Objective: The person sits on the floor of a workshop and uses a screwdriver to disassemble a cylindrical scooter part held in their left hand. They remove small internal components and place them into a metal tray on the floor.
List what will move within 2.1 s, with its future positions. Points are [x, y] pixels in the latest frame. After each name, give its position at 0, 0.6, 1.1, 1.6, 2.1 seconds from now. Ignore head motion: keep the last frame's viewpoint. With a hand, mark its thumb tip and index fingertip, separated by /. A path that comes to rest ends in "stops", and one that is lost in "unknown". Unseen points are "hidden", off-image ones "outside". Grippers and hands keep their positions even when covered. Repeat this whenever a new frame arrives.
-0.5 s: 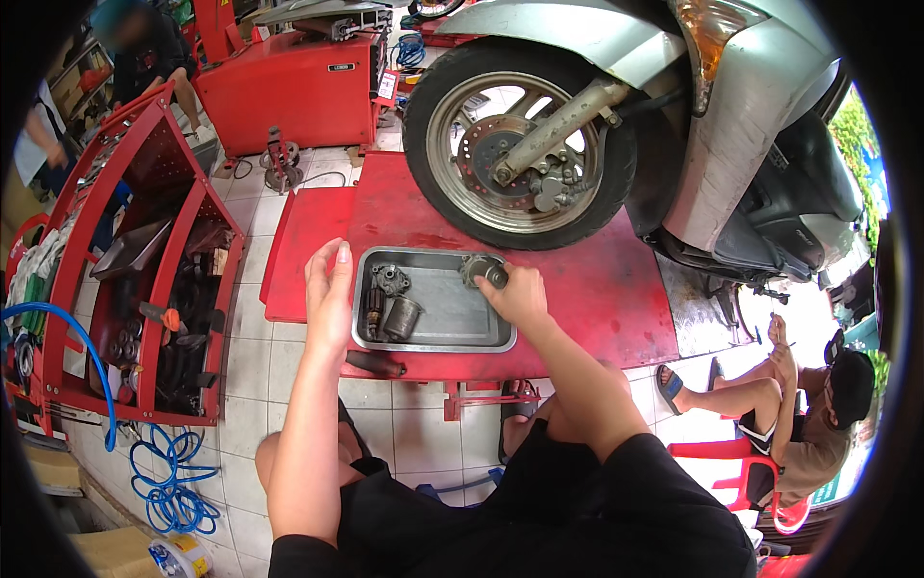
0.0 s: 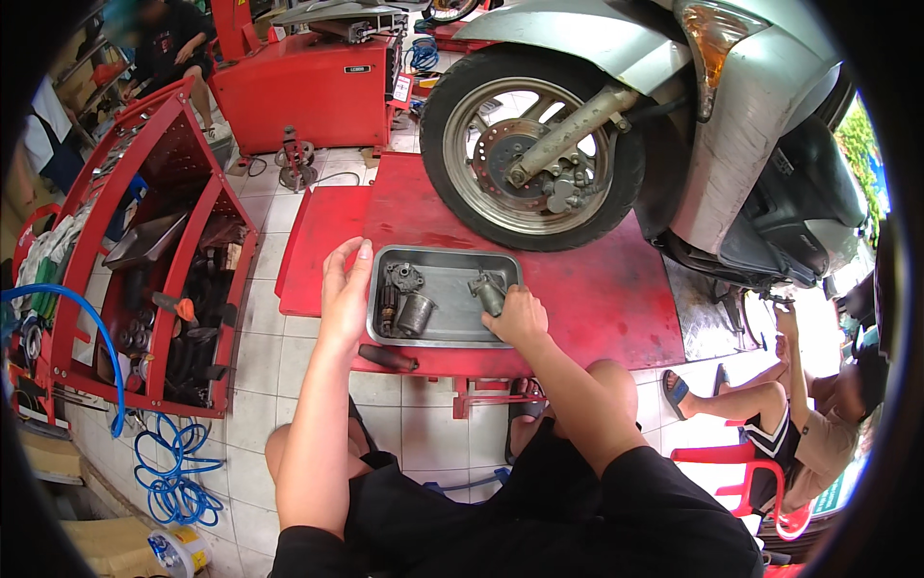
hollow cylindrical metal motor housing: [414, 314] [414, 314] [385, 288] [301, 275] [292, 274]
left hand: [363, 246]/[356, 237] [393, 292]/[366, 281] [412, 310]/[400, 294] [337, 267]/[320, 259] [323, 265]/[302, 257]
right hand: [489, 315]/[514, 298] [415, 300]/[428, 294] [396, 286]/[398, 278] [399, 307]/[391, 302] [397, 315]/[389, 306]

